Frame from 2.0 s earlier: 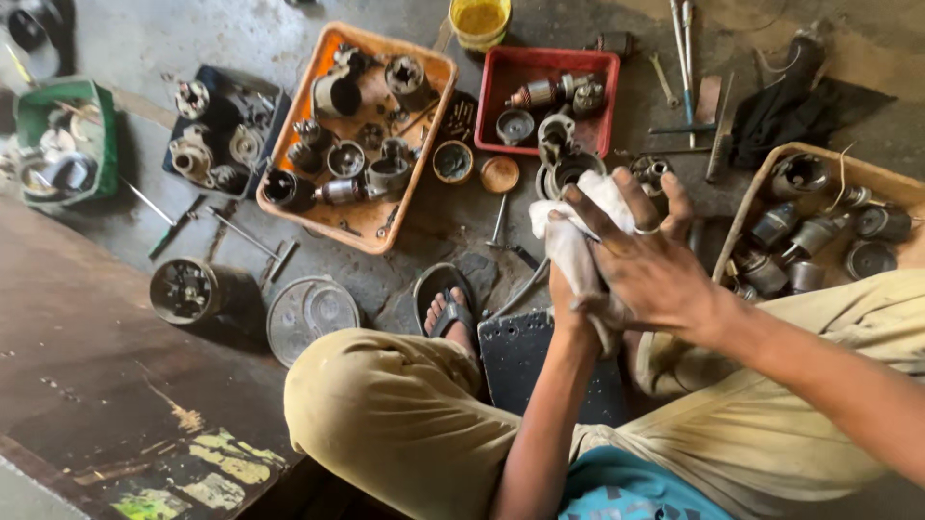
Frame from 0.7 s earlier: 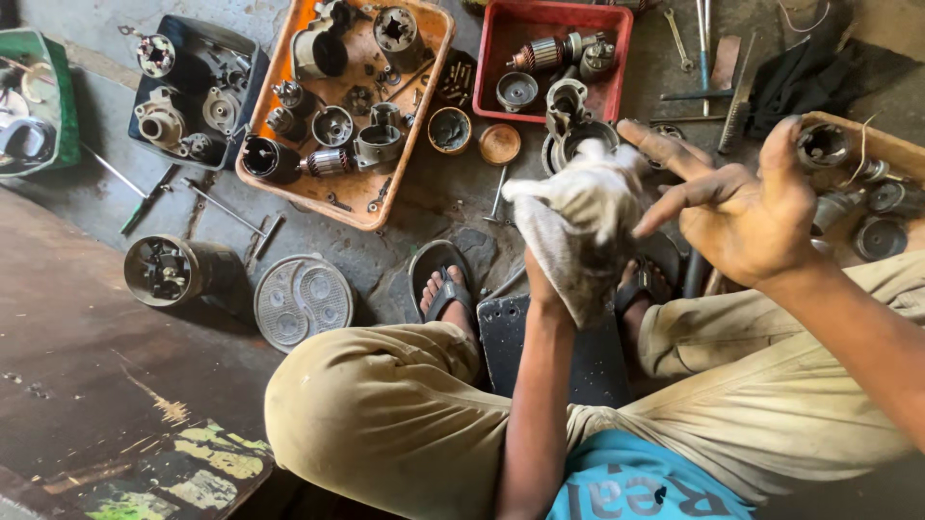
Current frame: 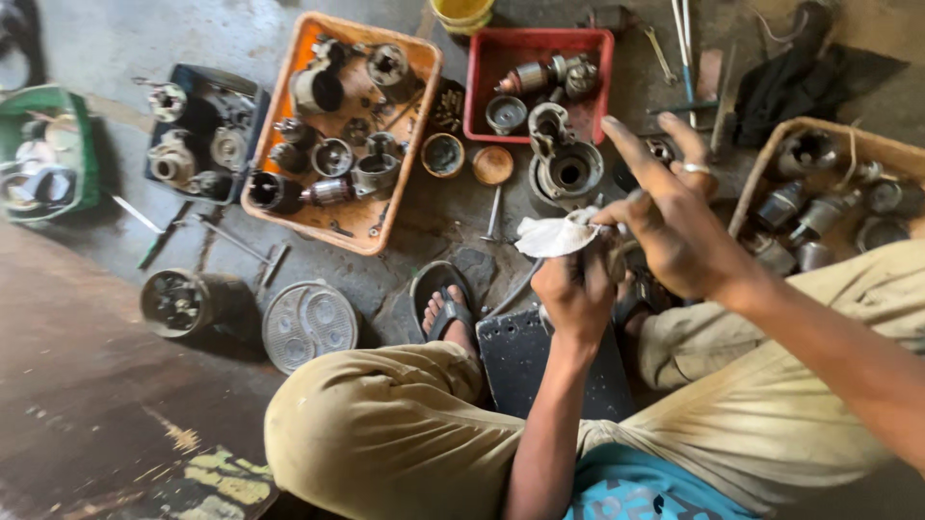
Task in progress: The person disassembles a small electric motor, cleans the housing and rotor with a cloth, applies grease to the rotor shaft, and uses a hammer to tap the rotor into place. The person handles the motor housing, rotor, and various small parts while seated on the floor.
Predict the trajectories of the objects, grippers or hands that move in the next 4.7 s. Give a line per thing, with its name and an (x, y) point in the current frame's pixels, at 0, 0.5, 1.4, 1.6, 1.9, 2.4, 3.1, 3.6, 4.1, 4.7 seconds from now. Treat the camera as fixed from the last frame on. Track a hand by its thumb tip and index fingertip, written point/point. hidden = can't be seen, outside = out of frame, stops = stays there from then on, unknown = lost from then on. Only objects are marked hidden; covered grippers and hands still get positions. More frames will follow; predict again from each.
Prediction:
stained white cloth: (558, 235) (617, 166) (781, 213) (796, 174) (768, 223) (653, 215) (587, 181) (582, 188) (600, 213) (584, 183)
metal motor housing with nose casting: (562, 159) (562, 159) (562, 159) (562, 159) (581, 152) (589, 161) (591, 150) stops
left hand: (594, 236)/(594, 232) (532, 231)/(555, 193) (526, 236)/(508, 231) (568, 221)/(512, 199) (599, 184)/(525, 157) (579, 202)/(548, 154) (574, 195)/(569, 149) (587, 193)/(571, 147) (579, 199)/(572, 150) (585, 192)/(570, 147)
right hand: (639, 214)/(607, 141) (566, 310)/(552, 221) (775, 201)/(762, 155) (806, 174)/(822, 122) (802, 168)/(825, 143) (657, 199)/(669, 180) (577, 182)/(586, 185) (593, 197)/(588, 194) (599, 176)/(598, 175) (581, 208)/(593, 201)

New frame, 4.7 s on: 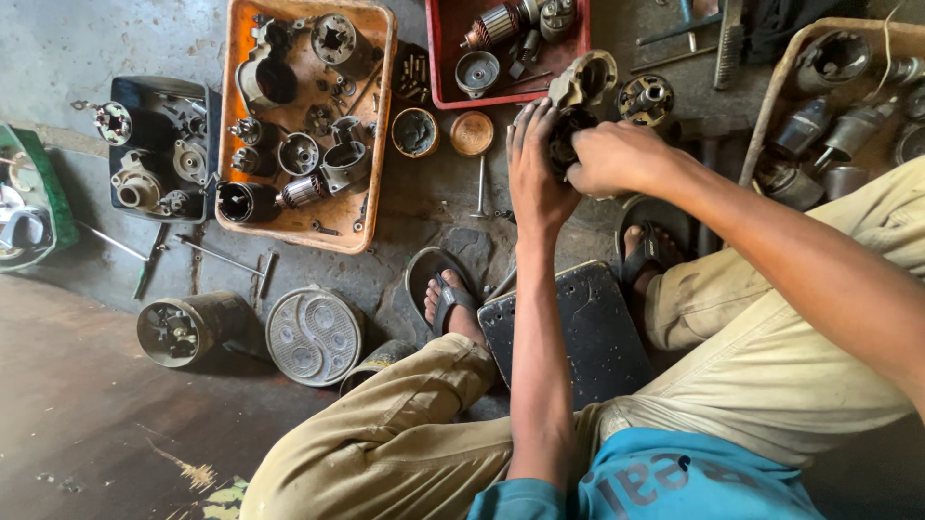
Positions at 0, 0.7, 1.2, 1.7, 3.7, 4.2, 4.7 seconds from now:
stained white cloth: (572, 142) (779, 124) (740, 131) (709, 137) stops
metal motor housing with nose casting: (575, 110) (556, 120) stops
copper-wound rotor with pinion drive: (500, 23) (500, 23) (500, 23) (498, 28) (292, 379) (267, 421) (243, 461)
yellow grease tub: outside outside outside outside hidden hidden (395, 59)
left hand: (575, 153)/(550, 105) (574, 178)/(524, 103) (514, 54)/(489, 1) (492, 47)/outside (305, 374)/(198, 384) (297, 351)/(201, 353) (298, 462)/(199, 444)
right hand: (573, 172)/(586, 160) (809, 108)/(834, 67) unknown

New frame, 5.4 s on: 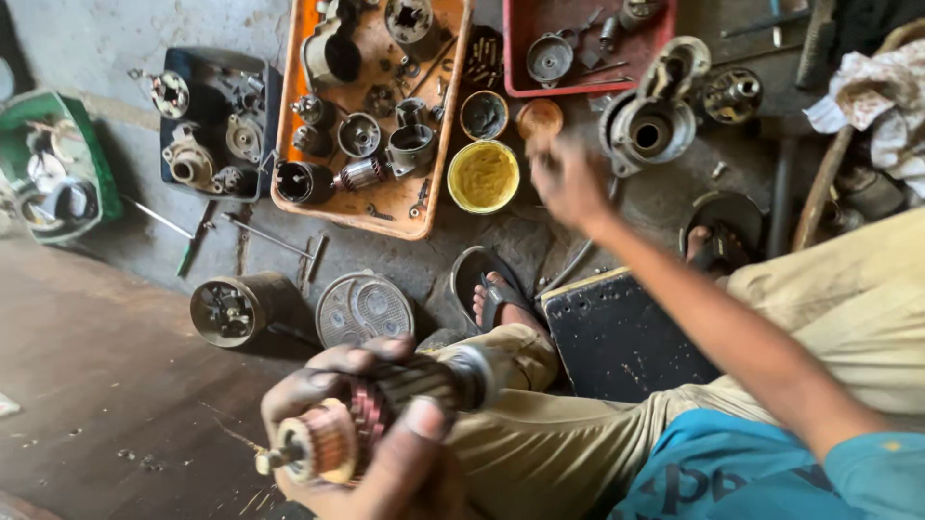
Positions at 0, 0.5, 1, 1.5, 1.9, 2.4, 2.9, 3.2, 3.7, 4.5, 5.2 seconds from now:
copper-wound rotor with pinion drive: (383, 412) (444, 362) (343, 425) (352, 373) (349, 367) (342, 381) (359, 373) (369, 358) (375, 360) (369, 355) (434, 302)
dark forked shift lever: (584, 35) (561, 76) (541, 113) (523, 145) (529, 147) (530, 152) (536, 150) (522, 148) (535, 166) (535, 177) (622, 165)
left hand: (427, 404)/(337, 379) (490, 376)/(386, 376) (416, 376)/(323, 388) (415, 336)/(348, 321) (421, 337)/(351, 325) (410, 338)/(340, 330) (426, 335)/(361, 324) (434, 331)/(377, 315) (443, 336)/(384, 320) (433, 327)/(376, 312) (474, 266)/(412, 248)
right hand: (534, 153)/(529, 146) (584, 18)/(588, 17) unknown

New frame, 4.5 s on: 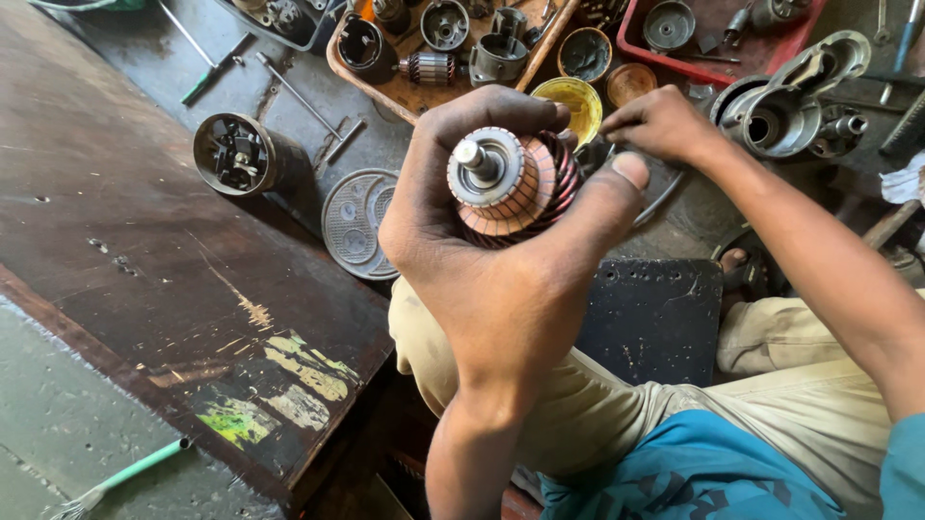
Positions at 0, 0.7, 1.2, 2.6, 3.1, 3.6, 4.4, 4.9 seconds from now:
copper-wound rotor with pinion drive: (512, 182) (588, 160) (665, 146) (681, 175) (706, 160) (828, 98) (561, 186) (462, 242)
dark forked shift lever: (604, 142) (767, 124) (785, 189) (782, 188) (778, 176) (848, 121) (618, 133) hidden
left hand: (614, 168)/(548, 131) (650, 135)/(596, 84) (691, 136)/(653, 57) (658, 161)/(636, 79) (734, 151)/(714, 116) (850, 93)/(848, 26) (521, 181)/(488, 135) (423, 268)/(409, 268)
right hand: (619, 134)/(606, 123) (847, 130)/(821, 103) (864, 193)/(866, 156) (788, 238)/(794, 159) (828, 200)/(837, 161) (877, 112)/(871, 101) (650, 143)/(637, 137) (587, 188)/(589, 169)

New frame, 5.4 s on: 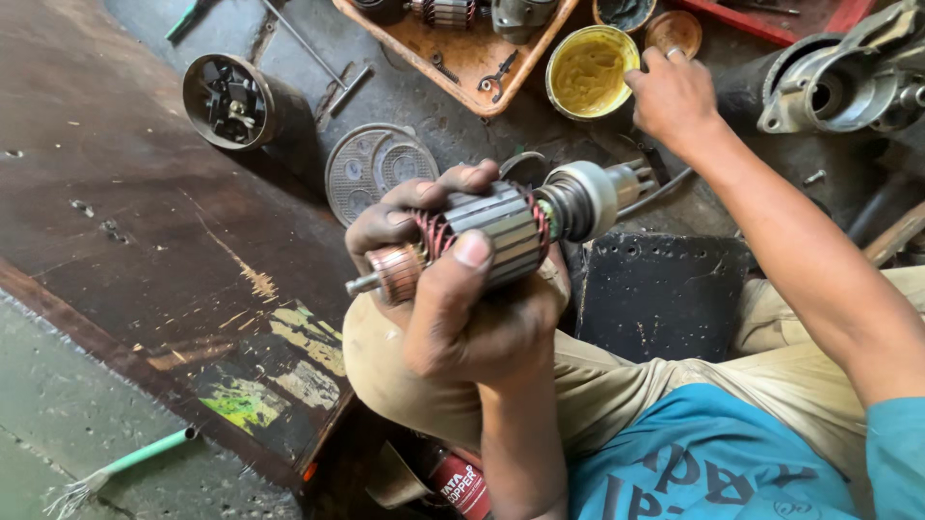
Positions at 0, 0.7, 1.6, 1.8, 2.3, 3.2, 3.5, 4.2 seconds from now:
copper-wound rotor with pinion drive: (494, 234) (487, 241) (500, 230) (522, 200) (671, 167) (708, 143) (676, 124) (669, 80)
left hand: (476, 247)/(452, 252) (439, 262)/(398, 230) (481, 234)/(465, 243) (485, 199)/(471, 190) (610, 154)/(584, 81) (659, 116)/(635, 53) (653, 60)/(638, 30) (613, 16)/(607, 9)
right hand: (644, 100)/(632, 83) (638, 130)/(618, 121) (640, 119)/(624, 90) (682, 139)/(670, 83) outside/(888, 252) outside/(788, 264) (848, 326)/(825, 189) (748, 280)/(779, 181)

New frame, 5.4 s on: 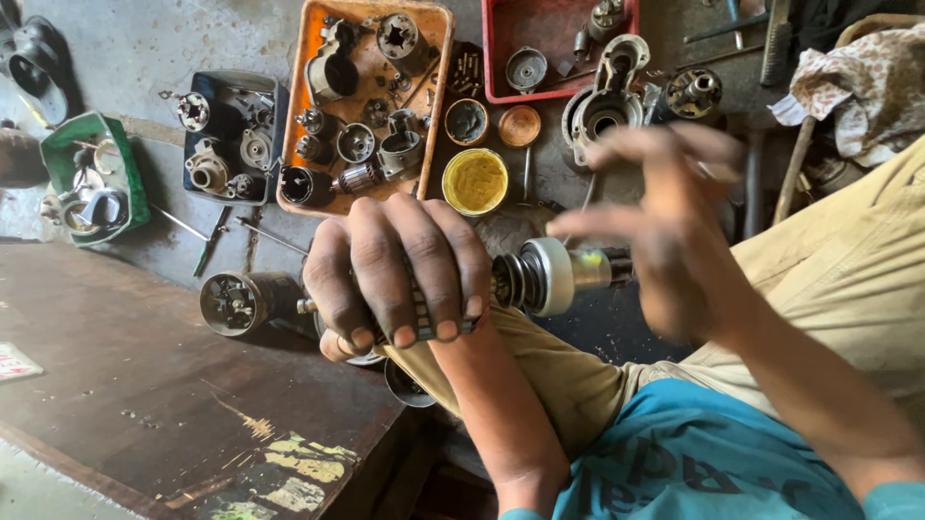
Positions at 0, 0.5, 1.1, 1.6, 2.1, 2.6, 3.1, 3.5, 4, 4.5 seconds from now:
copper-wound rotor with pinion drive: (448, 289) (435, 283) (444, 183) (441, 157) (434, 155) (435, 155) (429, 161) (436, 158) (447, 199) (442, 246)
left hand: (339, 345)/(360, 339) (336, 338)/(354, 326) (354, 179)/(366, 162) (337, 169)/(386, 130) (338, 176)/(381, 133) (338, 175)/(374, 132) (333, 178)/(370, 137) (332, 167)/(376, 138) (341, 187)/(370, 169) (360, 255)/(376, 232)
right hand: (695, 261)/(581, 230) (846, 230)/(641, 288) (762, 229)/(634, 227) (547, 208)/(565, 137) (560, 174)/(545, 145) (615, 166)/(607, 106) (542, 214)/(543, 157) (595, 103)/(575, 54) (664, 96)/(577, 107) (618, 151)/(585, 157)

